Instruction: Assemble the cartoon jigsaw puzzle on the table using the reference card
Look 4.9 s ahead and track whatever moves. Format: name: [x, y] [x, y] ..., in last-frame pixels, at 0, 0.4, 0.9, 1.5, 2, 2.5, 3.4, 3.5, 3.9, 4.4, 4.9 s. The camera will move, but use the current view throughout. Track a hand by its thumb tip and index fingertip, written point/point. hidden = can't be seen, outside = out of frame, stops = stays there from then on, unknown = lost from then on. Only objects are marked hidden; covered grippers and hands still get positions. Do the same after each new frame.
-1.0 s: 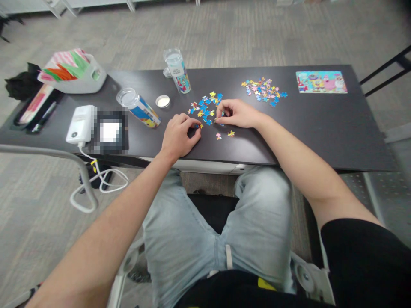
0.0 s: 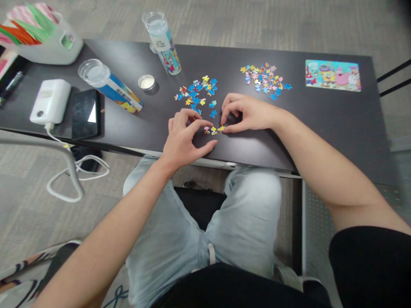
left hand: [209, 141]/[207, 127] [209, 134]/[209, 130] [210, 133]/[211, 130] [211, 133]/[211, 130] [193, 119]/[190, 106] [184, 119]/[184, 113] [184, 124]/[185, 120] [183, 123]/[183, 120] [200, 107]/[198, 99] unknown
right hand: [222, 135]/[222, 127] [219, 135]/[220, 128] [220, 136]/[223, 130] [216, 131]/[218, 126] [220, 111]/[226, 111] [220, 113]/[228, 113] [217, 125]/[213, 119] [217, 122]/[213, 118] [218, 117]/[215, 112] [218, 114]/[218, 94] [221, 106]/[226, 105]

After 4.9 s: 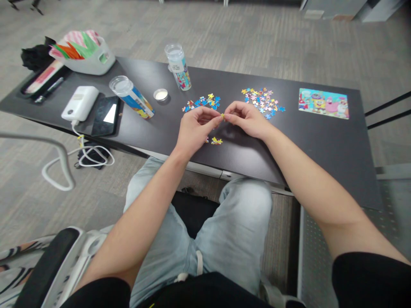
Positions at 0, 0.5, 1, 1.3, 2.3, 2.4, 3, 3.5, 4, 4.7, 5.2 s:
yellow patterned puzzle piece: [222, 115] [225, 141] stops
orange, yellow and blue puzzle piece: [185, 127] [185, 127] [185, 127] [185, 127] [185, 127] [185, 127] [188, 129] [184, 119] stops
blue puzzle piece with pink tip: hidden hidden hidden hidden [185, 109] [185, 109] [185, 109] [185, 109] [184, 110] [188, 123] [213, 139]
left hand: [230, 117]/[218, 120] [216, 142]/[216, 139] [218, 142]/[218, 141] [218, 141]/[218, 140] [184, 128]/[184, 123] [181, 128]/[183, 124] [187, 134]/[187, 130] [181, 125]/[183, 120] [183, 113]/[183, 111] [192, 124]/[186, 123] [218, 138]/[208, 138]
right hand: [220, 120]/[226, 119] [226, 140]/[228, 140] [224, 138]/[227, 138] [223, 141]/[225, 137] [222, 139]/[224, 134] [222, 140]/[224, 134] [222, 135]/[226, 132] [221, 133]/[226, 131] [221, 132]/[227, 132] [220, 131]/[224, 129] [213, 137]/[215, 139]

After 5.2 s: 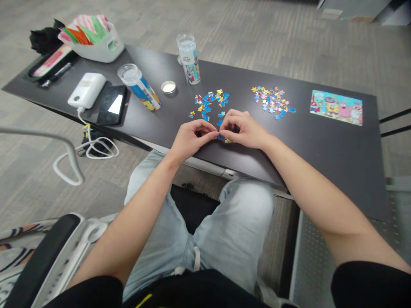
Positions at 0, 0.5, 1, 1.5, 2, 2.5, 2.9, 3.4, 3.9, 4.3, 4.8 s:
blue puzzle piece with pink tip: [220, 136] [220, 137] [218, 135] [215, 134] [203, 129] [205, 130] [207, 131] [205, 133] [202, 134] [205, 137] [208, 139]
left hand: [225, 135]/[214, 134] [211, 140]/[212, 135] [216, 141]/[213, 136] [215, 134]/[210, 137] [206, 136]/[198, 133] [207, 131]/[200, 134] [207, 132]/[201, 136] [207, 137]/[204, 131] [201, 137]/[201, 130] [201, 140]/[204, 133] [205, 143]/[206, 138]
right hand: [219, 134]/[221, 136] [221, 135]/[222, 136] [219, 133]/[221, 134] [219, 135]/[220, 135] [214, 141]/[213, 137] [214, 141]/[214, 138] [217, 140]/[215, 137] [215, 139]/[217, 133] [218, 140]/[217, 134] [218, 139]/[220, 136] [218, 136]/[223, 132]

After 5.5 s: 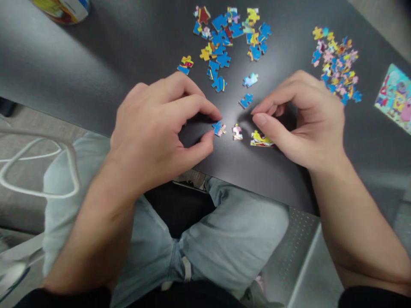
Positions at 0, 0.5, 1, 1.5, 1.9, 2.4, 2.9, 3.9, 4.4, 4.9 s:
blue puzzle piece with pink tip: [219, 128] [218, 131] [220, 134] [219, 124] [206, 89] [183, 73] hidden hidden hidden hidden
bright yellow puzzle piece: [253, 15] [253, 15] [253, 15] [253, 15] [253, 15] [253, 15] [253, 15] [260, 40] [263, 80] [259, 104]
left hand: [208, 133]/[216, 121] [215, 132]/[223, 127] [214, 140]/[222, 127] [213, 129]/[214, 120] [199, 96]/[199, 86] [190, 86]/[192, 61] [252, 82]/[256, 54] [258, 56]/[255, 38] [248, 100]/[252, 84] [249, 132]/[249, 106]
right hand: [254, 118]/[255, 120] [228, 142]/[233, 129] [228, 142]/[235, 130] [268, 105]/[269, 103] [275, 90]/[271, 93] [241, 105]/[234, 81] [257, 88]/[254, 76] [255, 92]/[253, 79] [261, 88]/[251, 72] [259, 103]/[260, 103]

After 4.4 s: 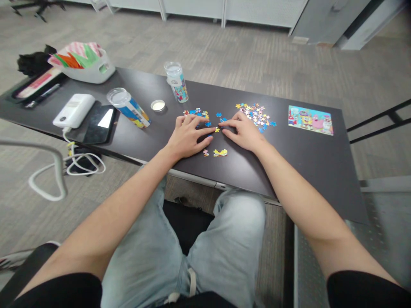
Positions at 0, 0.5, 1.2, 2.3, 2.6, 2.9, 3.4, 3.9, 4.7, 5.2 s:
bright yellow puzzle piece: [217, 129] [222, 139] [224, 139] [226, 147] stops
left hand: [211, 139]/[216, 131] [214, 153]/[215, 141] [214, 162]/[223, 154] [215, 165]/[224, 156] [215, 165]/[223, 156] [215, 165]/[223, 155] [208, 150]/[212, 134] [182, 117]/[193, 111] [195, 121]/[203, 114] [200, 130]/[208, 123]
right hand: [223, 132]/[217, 126] [222, 139]/[224, 138] [224, 142]/[218, 138] [225, 148]/[226, 147] [225, 147]/[226, 146] [224, 147]/[225, 144] [218, 138]/[230, 137] [216, 125]/[232, 130] [219, 124]/[233, 131] [219, 130]/[226, 134]

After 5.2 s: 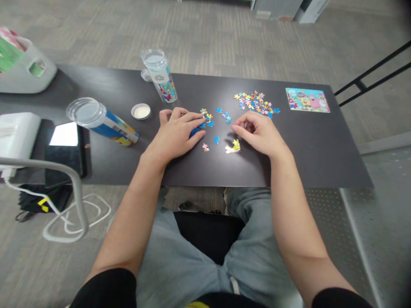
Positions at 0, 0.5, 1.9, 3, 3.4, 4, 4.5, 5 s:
purple and white puzzle piece: hidden [213, 132] [217, 147] [220, 148] stops
left hand: [203, 132]/[207, 122] [210, 136]/[217, 130] [216, 150]/[216, 149] [221, 148]/[219, 147] [222, 148]/[220, 148] [226, 149]/[222, 149] [224, 151]/[220, 150] [208, 153]/[203, 142]
right hand: [228, 129]/[234, 131] [219, 137]/[222, 132] [228, 153]/[231, 139] [224, 153]/[231, 138] [225, 153]/[230, 137] [223, 153]/[230, 138] [224, 151]/[229, 137] [222, 150]/[227, 137]

